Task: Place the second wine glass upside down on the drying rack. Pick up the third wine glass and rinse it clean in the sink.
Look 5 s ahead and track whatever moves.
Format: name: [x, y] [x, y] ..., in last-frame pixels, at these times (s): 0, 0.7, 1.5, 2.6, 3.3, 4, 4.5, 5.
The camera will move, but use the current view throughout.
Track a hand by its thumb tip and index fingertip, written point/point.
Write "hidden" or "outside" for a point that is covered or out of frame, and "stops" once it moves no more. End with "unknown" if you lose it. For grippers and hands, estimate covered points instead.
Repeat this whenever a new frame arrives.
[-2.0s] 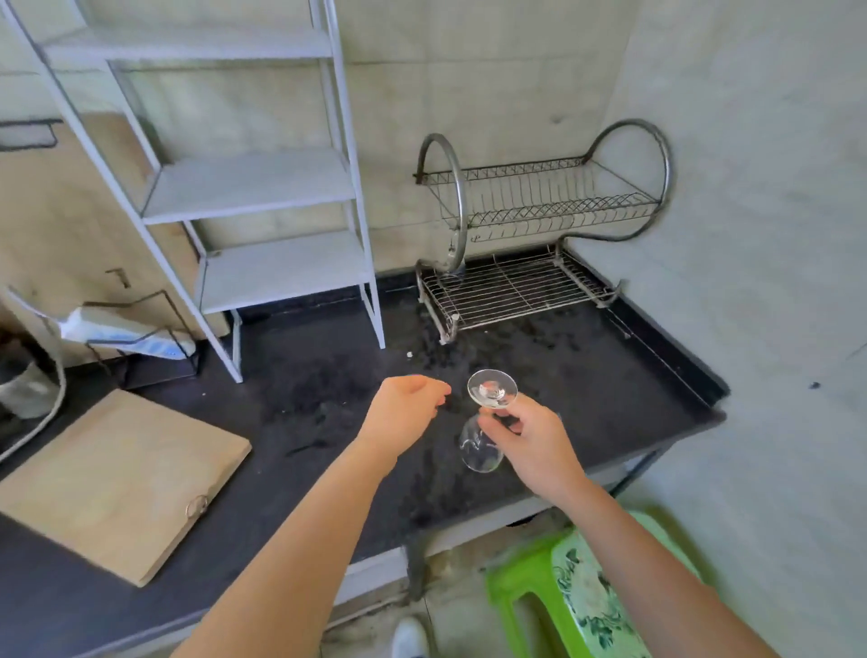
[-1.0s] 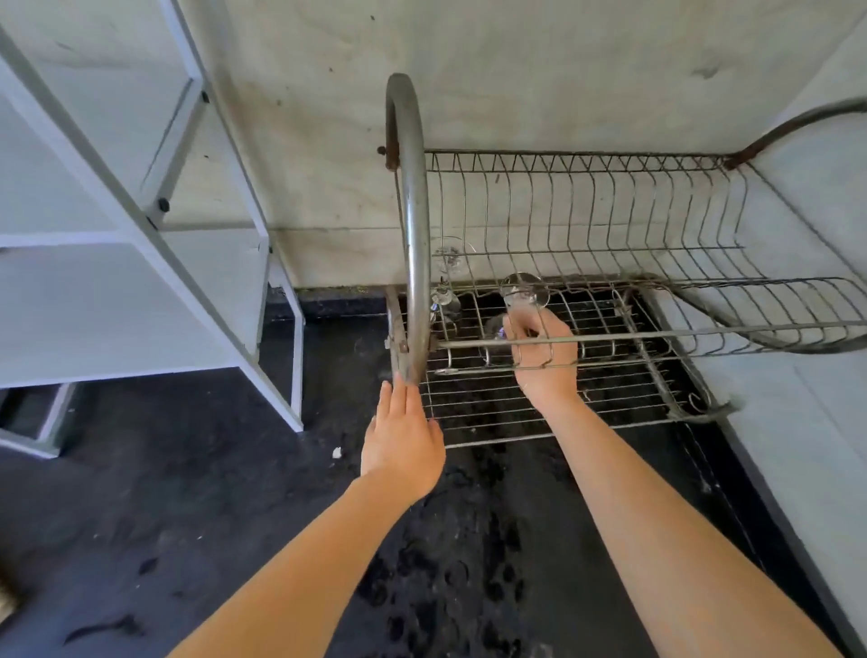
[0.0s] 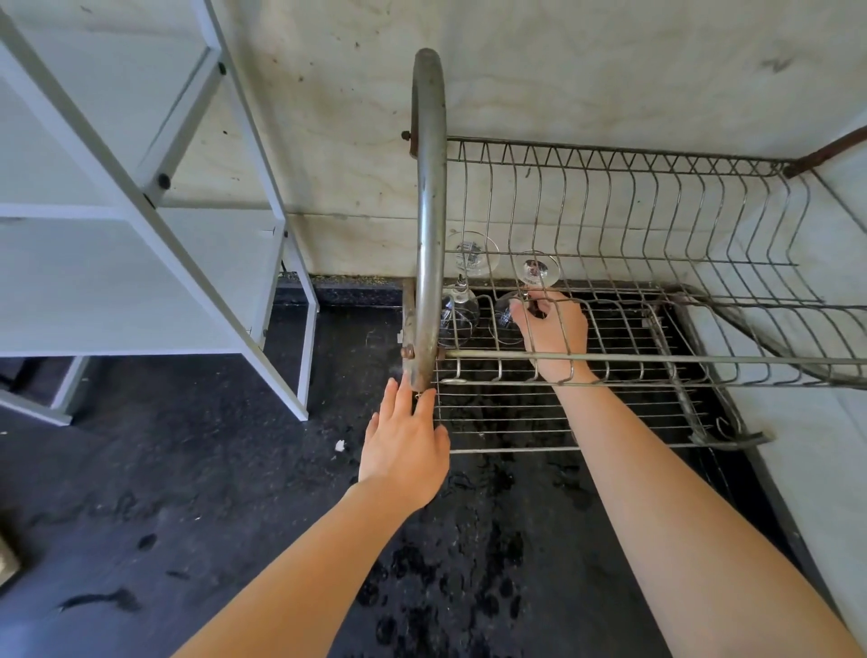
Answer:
small clear wine glass: [526, 294] [505, 329] hidden hidden hidden hidden hidden hidden
left hand: [442, 418]/[428, 378] [303, 459]/[303, 424] unknown
right hand: [518, 300]/[519, 300] [407, 426]/[407, 415] unknown

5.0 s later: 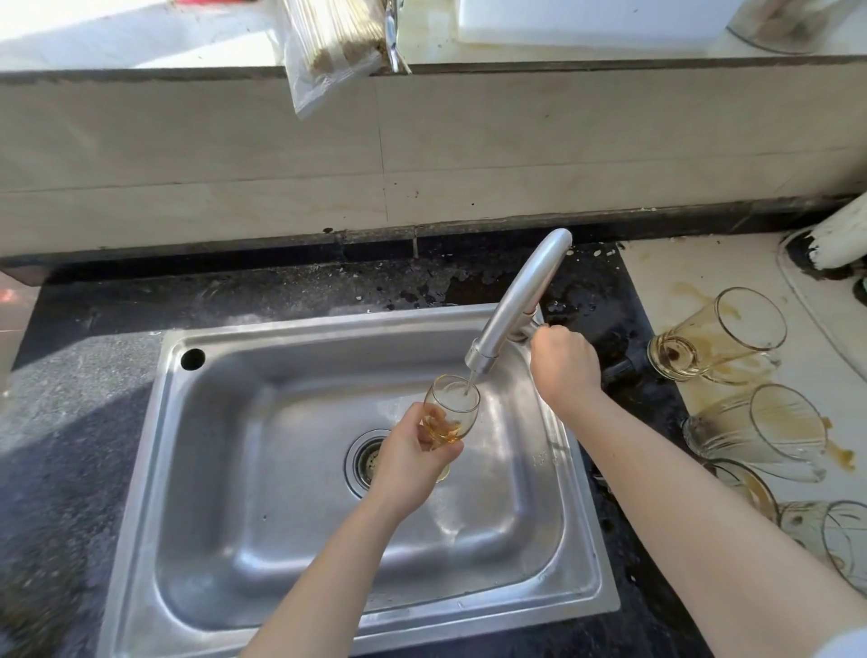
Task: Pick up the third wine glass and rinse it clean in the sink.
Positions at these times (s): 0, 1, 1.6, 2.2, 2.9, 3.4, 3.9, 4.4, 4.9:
small clear wine glass: [446, 419] [456, 397] [449, 418] [451, 412] [452, 391] [456, 383] [478, 401] [490, 403] [467, 397]
left hand: [463, 444]/[449, 424] [465, 431]/[467, 406] [453, 444]/[460, 429] [456, 434]/[463, 431] [446, 393]/[450, 414] [449, 387]/[449, 411] [506, 348]/[496, 370] [498, 328]/[485, 367] [480, 397]/[474, 396]
right hand: [551, 343]/[544, 344] [443, 410]/[462, 375] [427, 425]/[441, 394] [439, 384]/[455, 375] [468, 347]/[464, 358] [472, 338]/[463, 345] [491, 397]/[476, 406] [496, 379]/[488, 400] [504, 356]/[489, 361]

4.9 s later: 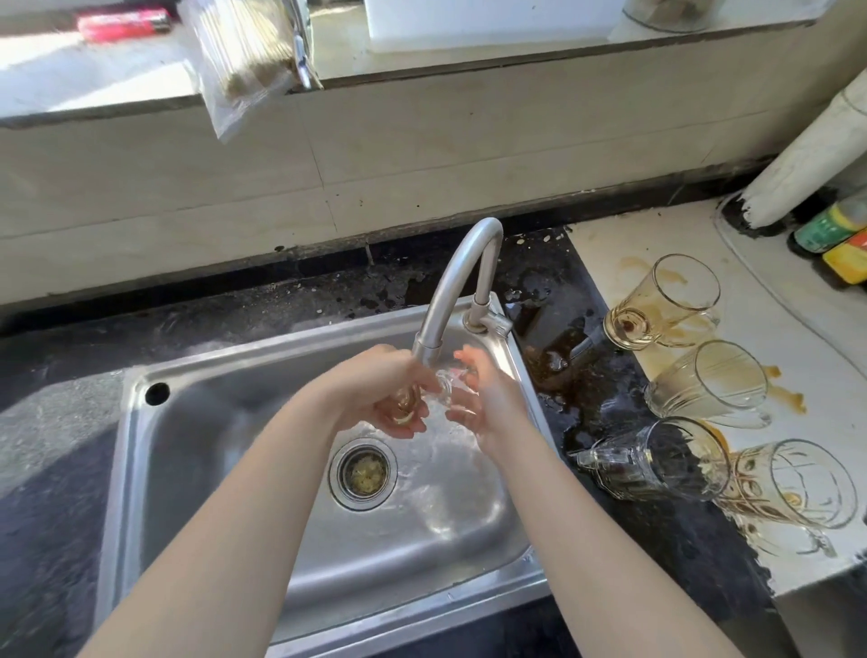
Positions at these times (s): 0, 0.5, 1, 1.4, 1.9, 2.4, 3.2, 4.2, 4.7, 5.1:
small clear wine glass: [428, 392] [396, 382] [402, 377] [390, 374] [396, 378] [421, 395] [439, 400] [397, 435] [402, 490] [448, 483]
left hand: [438, 390]/[434, 390] [374, 348]/[360, 386] [360, 313]/[376, 394] [324, 322]/[336, 390] [334, 328]/[341, 388] [421, 419]/[410, 413] [466, 405]/[447, 403] [428, 438]/[393, 454] [431, 480]/[428, 495] [442, 468]/[442, 482]
right hand: [461, 348]/[449, 355] [400, 337]/[421, 342] [412, 336]/[428, 345] [421, 328]/[405, 332] [436, 327]/[433, 333] [427, 323]/[422, 354] [506, 348]/[508, 323] [505, 338]/[504, 302] [467, 467]/[424, 413] [454, 499]/[458, 426]

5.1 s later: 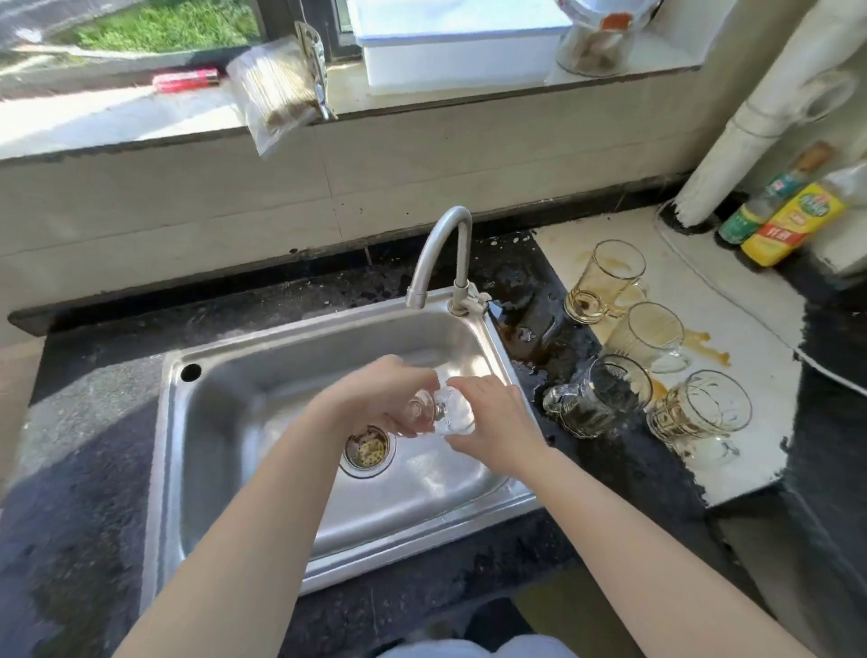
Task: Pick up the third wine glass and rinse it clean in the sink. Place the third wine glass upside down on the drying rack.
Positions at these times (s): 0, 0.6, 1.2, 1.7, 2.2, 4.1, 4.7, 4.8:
small clear wine glass: [438, 410] [630, 621] hidden hidden hidden hidden hidden hidden
left hand: [432, 387]/[432, 402] [647, 542]/[664, 541] unknown
right hand: [444, 430]/[445, 374] [561, 603]/[589, 548] outside unknown

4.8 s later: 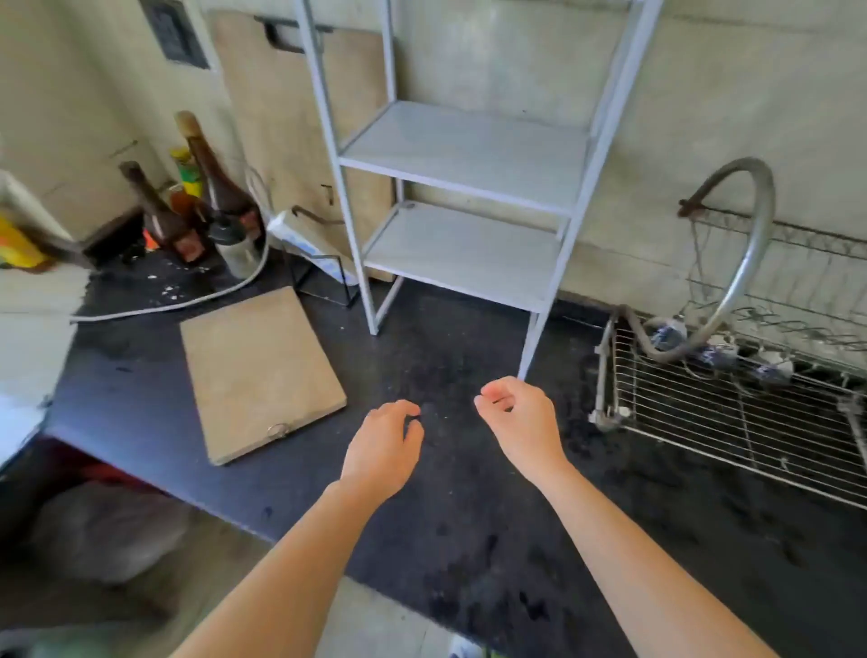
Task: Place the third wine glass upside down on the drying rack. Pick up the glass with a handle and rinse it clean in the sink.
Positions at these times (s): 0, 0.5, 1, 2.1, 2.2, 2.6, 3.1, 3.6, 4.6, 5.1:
left hand: [412, 417]/[417, 403] outside outside outside outside outside outside outside outside outside
right hand: [480, 396]/[480, 394] outside/[17, 601] outside outside outside outside outside outside outside outside

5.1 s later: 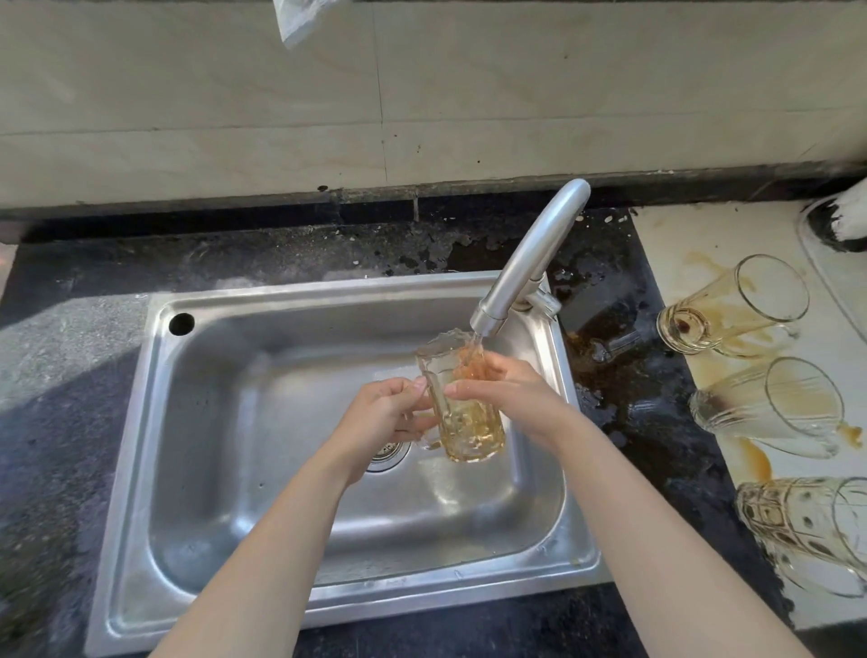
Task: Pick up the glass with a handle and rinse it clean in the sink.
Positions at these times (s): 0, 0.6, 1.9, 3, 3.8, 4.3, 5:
faceted glass mug with handle: [461, 397] [445, 376] [429, 347] [445, 365] [479, 391] [480, 365] [451, 380]
left hand: [424, 383]/[433, 400] [407, 353]/[411, 379] [388, 355]/[393, 375] [410, 367]/[417, 377] [477, 331]/[490, 351] [445, 321]/[459, 337] [409, 355]/[385, 370]
right hand: [440, 392]/[447, 362] [444, 333]/[441, 352] [468, 296]/[445, 309] [404, 331]/[420, 308] [492, 337]/[457, 361] [497, 305]/[486, 315] [439, 281]/[437, 311]

